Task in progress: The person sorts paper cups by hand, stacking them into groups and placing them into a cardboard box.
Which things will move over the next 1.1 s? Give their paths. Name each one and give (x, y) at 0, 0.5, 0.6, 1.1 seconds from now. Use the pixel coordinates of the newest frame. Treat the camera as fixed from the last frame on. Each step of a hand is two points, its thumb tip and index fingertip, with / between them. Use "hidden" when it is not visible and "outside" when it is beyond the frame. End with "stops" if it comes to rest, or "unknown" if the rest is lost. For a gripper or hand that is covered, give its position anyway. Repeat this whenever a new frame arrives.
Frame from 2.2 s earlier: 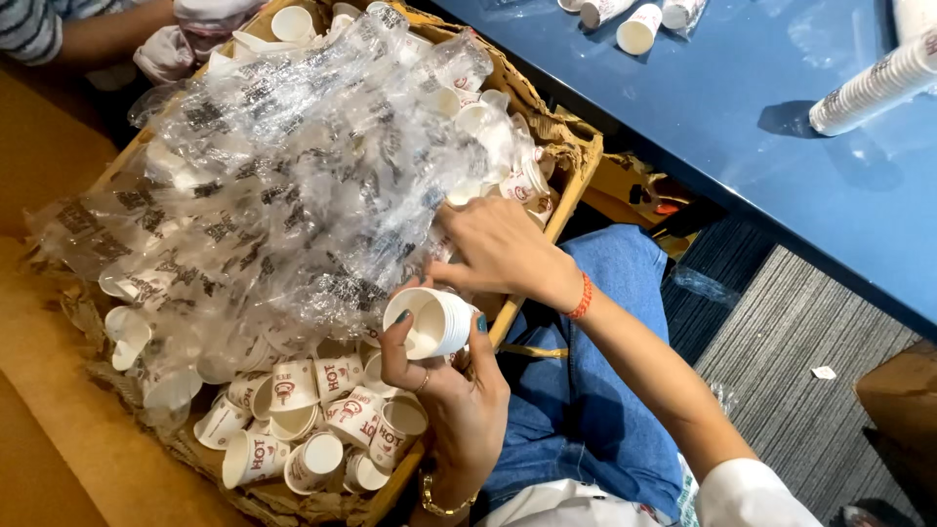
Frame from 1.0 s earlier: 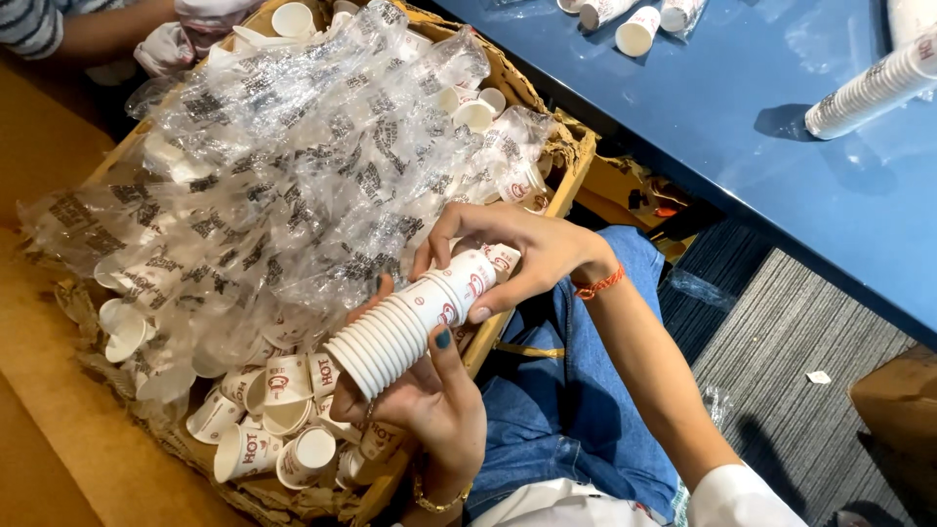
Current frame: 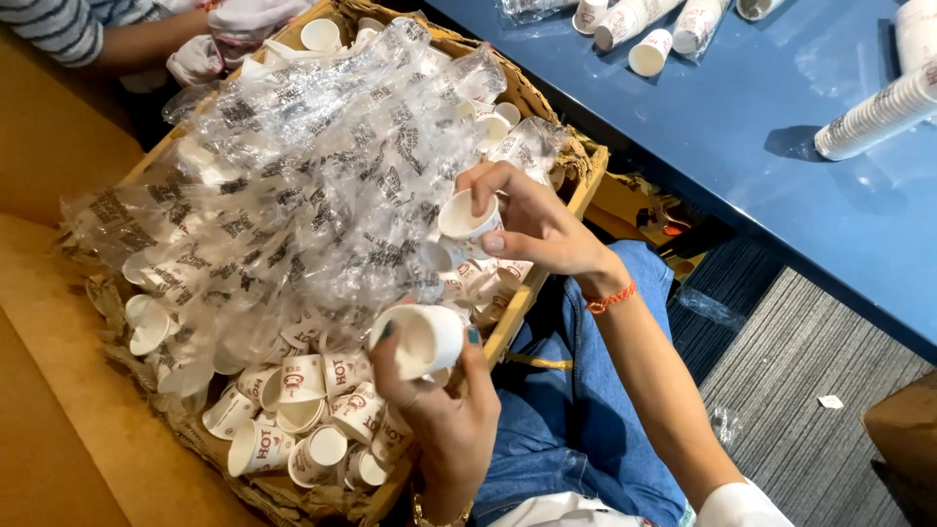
stack of nested white paper cups: (419, 340) (475, 326) (474, 327) (446, 316)
white paper cup with red HOT print: (468, 218) (495, 282) (499, 284) (488, 236)
left hand: (467, 343)/(387, 325) (495, 338)/(447, 268) (495, 339)/(456, 271) (488, 335)/(427, 310)
right hand: (489, 248)/(481, 216) (493, 320)/(493, 301) (484, 323)/(483, 303) (491, 268)/(486, 234)

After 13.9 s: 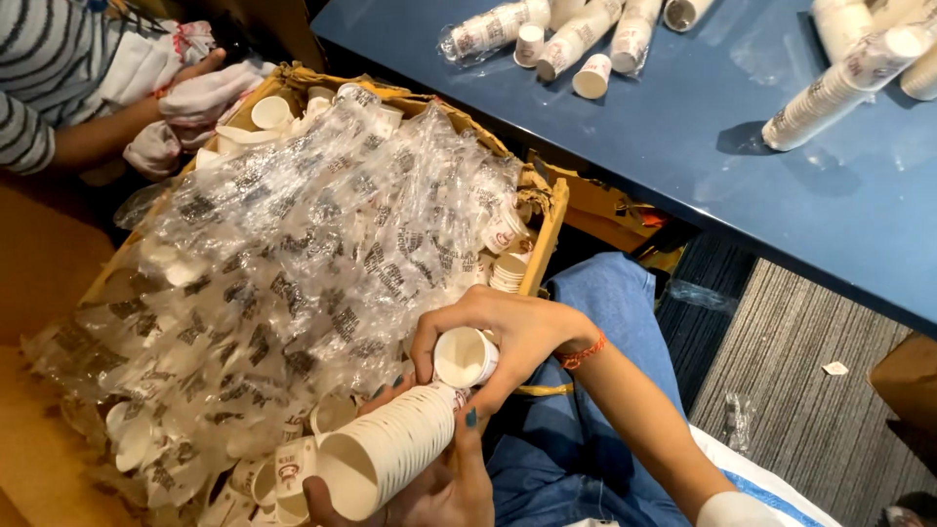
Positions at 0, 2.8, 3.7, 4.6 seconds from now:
stack of nested white paper cups: (388, 444) (356, 475) (364, 472) (367, 465)
left hand: (448, 409)/(322, 436) (424, 491)/outside (430, 435)/(253, 514) (432, 430)/(266, 494)
right hand: (472, 418)/(424, 375) (431, 467)/(385, 404) (428, 411)/(381, 382) (417, 399)/(395, 365)

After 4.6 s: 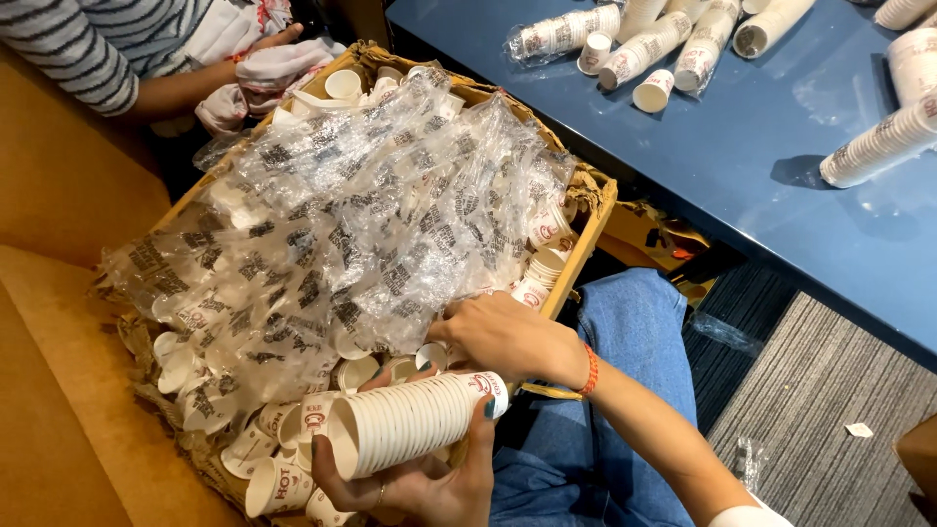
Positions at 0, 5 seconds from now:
right hand: (454, 375)/(435, 340) (502, 377)/(457, 300)

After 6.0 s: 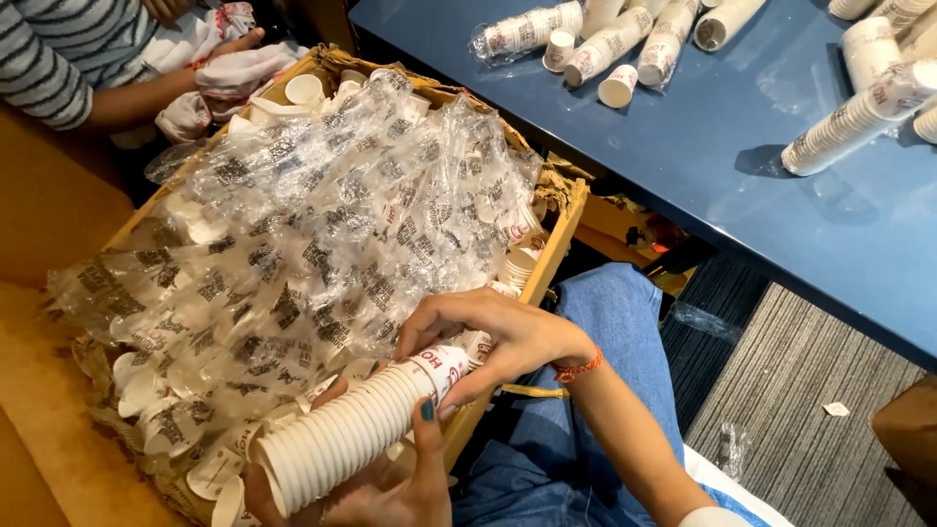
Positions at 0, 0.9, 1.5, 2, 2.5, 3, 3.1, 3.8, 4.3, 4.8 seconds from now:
stack of nested white paper cups: (356, 427) (418, 399) (409, 407) (389, 375) (309, 452) (332, 452) (327, 454) (294, 465) (295, 467) (343, 437)
paper cup with brown pattern: hidden (415, 331) (386, 362) (374, 363) hidden hidden hidden hidden hidden hidden
white paper cup with red HOT print: hidden hidden hidden hidden hidden hidden hidden (394, 361) (410, 381) (429, 377)
left hand: (418, 411)/(290, 408) (479, 407)/(365, 407) (469, 395)/(370, 372) (451, 402)/(313, 424) (419, 414)/(271, 440) (397, 439)/(314, 411) (400, 432)/(299, 415) (346, 444)/(276, 434) (363, 436)/(256, 441) (431, 401)/(241, 465)
right hand: (446, 405)/(406, 349) (463, 345)/(438, 346) (413, 379)/(397, 351) (359, 469)/(391, 359) (401, 357)/(380, 343) (441, 400)/(372, 353) (443, 382)/(378, 357) (400, 387)/(381, 348) (429, 406)/(379, 367) (442, 416)/(388, 364)

